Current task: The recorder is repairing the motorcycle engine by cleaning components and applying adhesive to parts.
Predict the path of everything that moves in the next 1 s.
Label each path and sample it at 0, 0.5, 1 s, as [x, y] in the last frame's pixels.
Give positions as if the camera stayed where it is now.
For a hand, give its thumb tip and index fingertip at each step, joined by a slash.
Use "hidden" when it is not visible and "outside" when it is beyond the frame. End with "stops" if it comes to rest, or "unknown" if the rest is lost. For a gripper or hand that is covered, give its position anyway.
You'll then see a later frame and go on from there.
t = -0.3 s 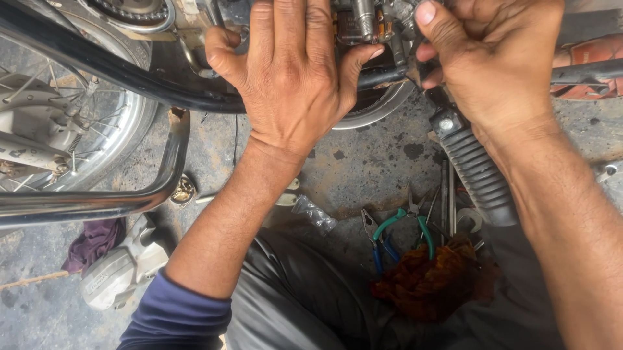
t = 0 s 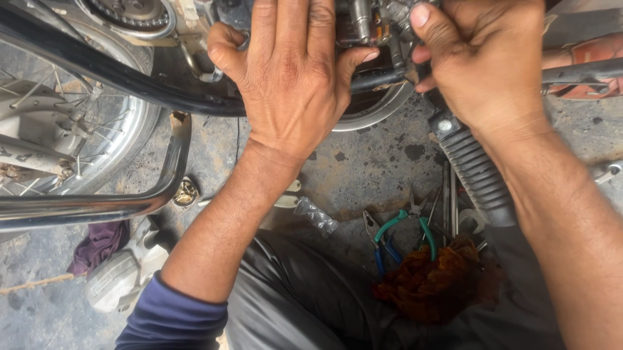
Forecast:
right hand: [416, 7]/[412, 7] [414, 10]/[408, 33] [407, 23]/[407, 37]

